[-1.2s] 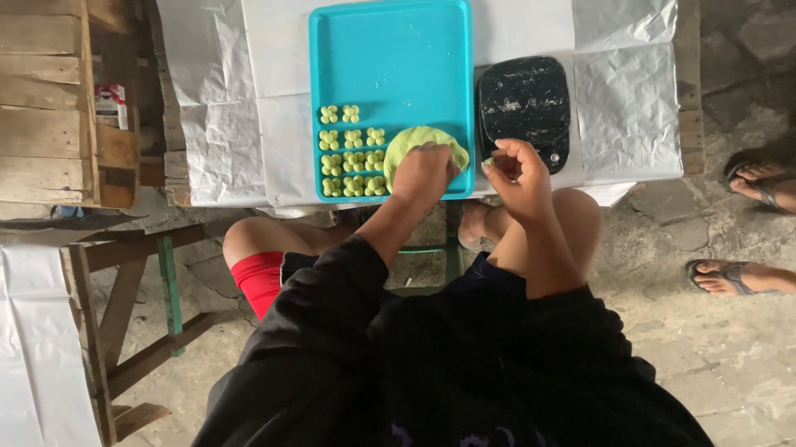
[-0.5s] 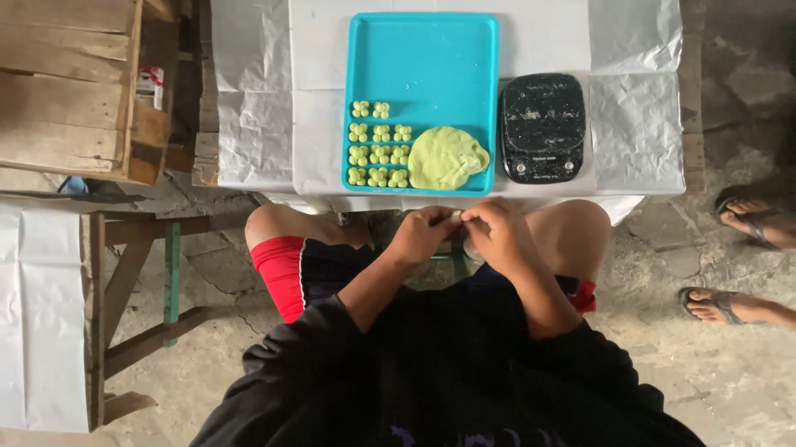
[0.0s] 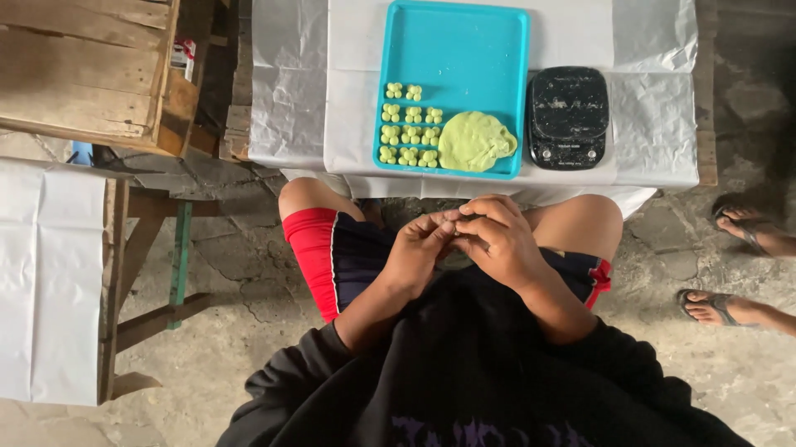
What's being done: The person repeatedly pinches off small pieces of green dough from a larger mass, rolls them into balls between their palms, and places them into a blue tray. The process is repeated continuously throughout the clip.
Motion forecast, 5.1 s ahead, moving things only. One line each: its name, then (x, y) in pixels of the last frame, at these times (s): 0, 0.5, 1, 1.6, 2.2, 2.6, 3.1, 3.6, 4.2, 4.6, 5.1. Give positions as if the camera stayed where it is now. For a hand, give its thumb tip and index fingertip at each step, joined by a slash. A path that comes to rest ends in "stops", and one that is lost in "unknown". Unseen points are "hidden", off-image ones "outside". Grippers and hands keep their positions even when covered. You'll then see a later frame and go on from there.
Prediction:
small piece of green dough: (451, 223) (464, 229) (463, 232) (460, 231) (439, 223) (435, 227) (455, 232) (462, 233) (466, 232) (468, 233) (468, 224)
left hand: (450, 223)/(457, 214) (459, 228)/(462, 231) (461, 228)/(468, 220) (474, 234)/(471, 227) (451, 224)/(450, 221) (441, 228)/(440, 219) (459, 238)/(443, 206) (460, 225)/(462, 222) (467, 231)/(465, 226) (468, 237)/(466, 225) (465, 228)/(462, 224)
right hand: (454, 229)/(456, 224) (465, 228)/(470, 230) (466, 239)/(465, 220) (475, 231)/(468, 227) (486, 196)/(485, 195) (506, 152)/(504, 149) (463, 240)/(453, 216) (464, 232)/(463, 223) (472, 232)/(468, 225) (476, 237)/(472, 224) (475, 230)/(475, 224)

